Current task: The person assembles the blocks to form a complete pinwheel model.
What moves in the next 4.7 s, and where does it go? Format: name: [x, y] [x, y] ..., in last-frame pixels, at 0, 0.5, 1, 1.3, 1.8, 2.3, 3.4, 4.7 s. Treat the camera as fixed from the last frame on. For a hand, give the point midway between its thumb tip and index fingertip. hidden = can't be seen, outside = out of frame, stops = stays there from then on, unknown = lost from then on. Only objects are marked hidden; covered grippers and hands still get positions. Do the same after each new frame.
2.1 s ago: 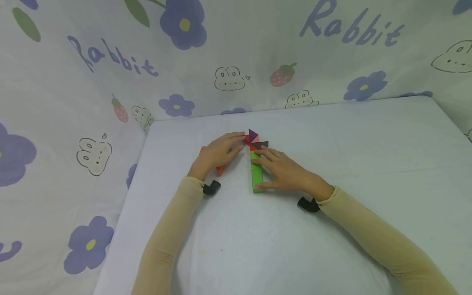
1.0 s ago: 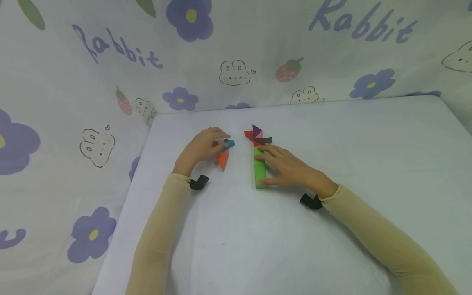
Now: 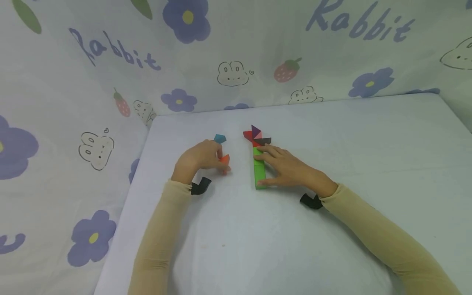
orange triangular block: [224, 161] [234, 149] [237, 145] [239, 143] [242, 140] stops
left hand: [219, 165] [227, 147] [229, 146] [231, 143] [232, 141] [233, 140] [208, 130] [215, 141]

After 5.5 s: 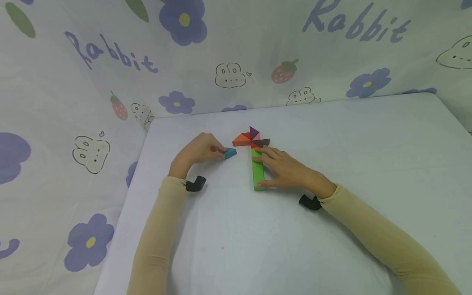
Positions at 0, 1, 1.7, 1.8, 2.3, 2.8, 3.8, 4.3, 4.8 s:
blue triangular block: [230, 152] [242, 146] stops
orange triangular block: [204, 149] [204, 149] [204, 149] [204, 149] [204, 149] [204, 149] [204, 149] [210, 151] [215, 153]
left hand: [220, 154] [235, 151] stops

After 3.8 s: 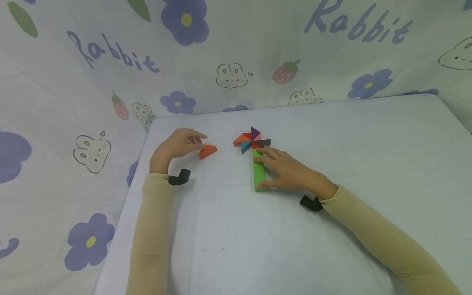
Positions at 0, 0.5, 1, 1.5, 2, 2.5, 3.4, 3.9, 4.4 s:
orange triangular block: [207, 151] [211, 152] [216, 154] [228, 159] [236, 162] [233, 160] [243, 161] [250, 156] [250, 154]
left hand: [199, 143] [201, 152] [205, 152] [218, 159] [229, 162] [225, 161] [235, 162] [244, 156] [243, 154]

